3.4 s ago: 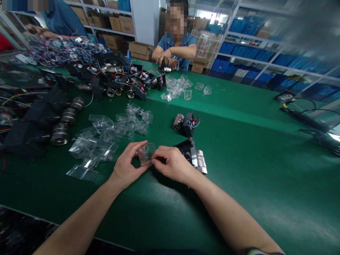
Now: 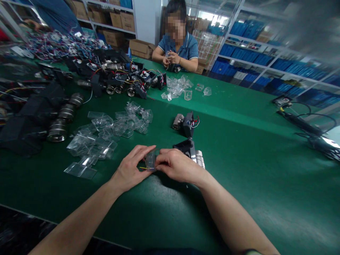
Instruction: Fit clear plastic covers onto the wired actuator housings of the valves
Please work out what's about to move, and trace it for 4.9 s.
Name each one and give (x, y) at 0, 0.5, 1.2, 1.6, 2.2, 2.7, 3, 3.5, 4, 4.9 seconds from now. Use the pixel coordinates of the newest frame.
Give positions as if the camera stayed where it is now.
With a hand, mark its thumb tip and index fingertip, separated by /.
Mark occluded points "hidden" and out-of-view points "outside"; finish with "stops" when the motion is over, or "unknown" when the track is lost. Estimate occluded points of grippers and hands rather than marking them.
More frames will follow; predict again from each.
right hand: (158, 167)/(156, 171) (158, 166)/(156, 171) (158, 164)/(157, 166) (158, 166)/(155, 170) (162, 162)/(157, 167) (158, 164)/(157, 166) (159, 163)/(157, 164) (160, 164)/(159, 166) stops

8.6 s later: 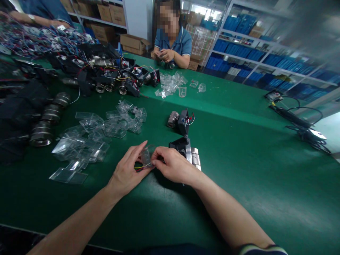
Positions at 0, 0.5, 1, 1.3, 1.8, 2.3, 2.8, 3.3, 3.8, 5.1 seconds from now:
clear plastic cover: (147, 157) (148, 158) (150, 159) (149, 159) (149, 157) (149, 158) (162, 153) (160, 158) (173, 152) hidden
metal valve with black wired actuator: (186, 152) (186, 152) (186, 152) (186, 152) (186, 152) (186, 152) (185, 148) (182, 169) (182, 163) hidden
left hand: (151, 163)/(148, 142) (151, 164)/(148, 141) (152, 164)/(152, 143) (151, 164)/(150, 141) (147, 162)/(140, 142) (148, 161)/(147, 175) (147, 159)/(144, 162) (162, 164)/(163, 168) (159, 159)/(156, 165) (156, 160)/(150, 164)
right hand: (155, 161)/(154, 164) (155, 164)/(153, 166) (156, 163)/(155, 168) (158, 160)/(155, 164) (154, 164)/(147, 143) (158, 163)/(153, 148) (171, 158)/(165, 146) (164, 163)/(162, 144) (174, 158)/(175, 148) unknown

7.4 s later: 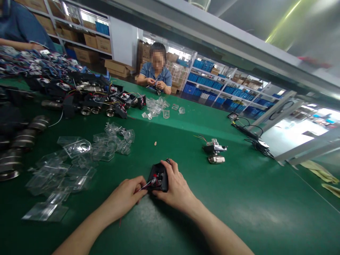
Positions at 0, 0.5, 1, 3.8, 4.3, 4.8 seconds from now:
metal valve with black wired actuator: (159, 177) (167, 175) (167, 160) stops
left hand: (147, 189)/(145, 192) (154, 187)/(146, 199) (139, 180)/(131, 193) (139, 175)/(139, 176) (139, 174)/(138, 176) (138, 170)/(136, 179)
right hand: (155, 195)/(162, 161) (181, 171)/(168, 162) (150, 185)/(142, 187) unknown

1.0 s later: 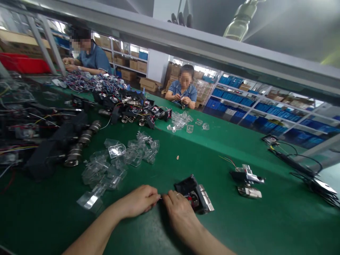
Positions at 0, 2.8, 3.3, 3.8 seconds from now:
left hand: (162, 195)/(153, 206) (161, 189)/(161, 190) (161, 188)/(159, 190) (161, 184)/(158, 192)

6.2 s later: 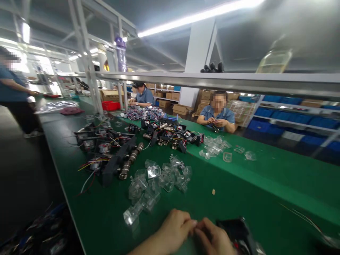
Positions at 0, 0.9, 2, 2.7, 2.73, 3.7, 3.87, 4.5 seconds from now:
clear plastic cover: hidden hidden hidden hidden hidden (185, 185) (182, 193) (187, 213)
left hand: (195, 220)/(192, 236) (199, 218)/(191, 235) (199, 221)/(191, 233) (200, 218)/(188, 232) (199, 218)/(188, 232) (187, 193)/(189, 171) (188, 201)/(181, 181) (186, 209)/(189, 208)
right hand: (198, 229)/(197, 239) (199, 232)/(194, 232) (197, 233)/(194, 233) (197, 232)/(194, 232) (197, 232)/(194, 232) (199, 233)/(196, 231) (200, 231)/(196, 230) (199, 231)/(196, 233)

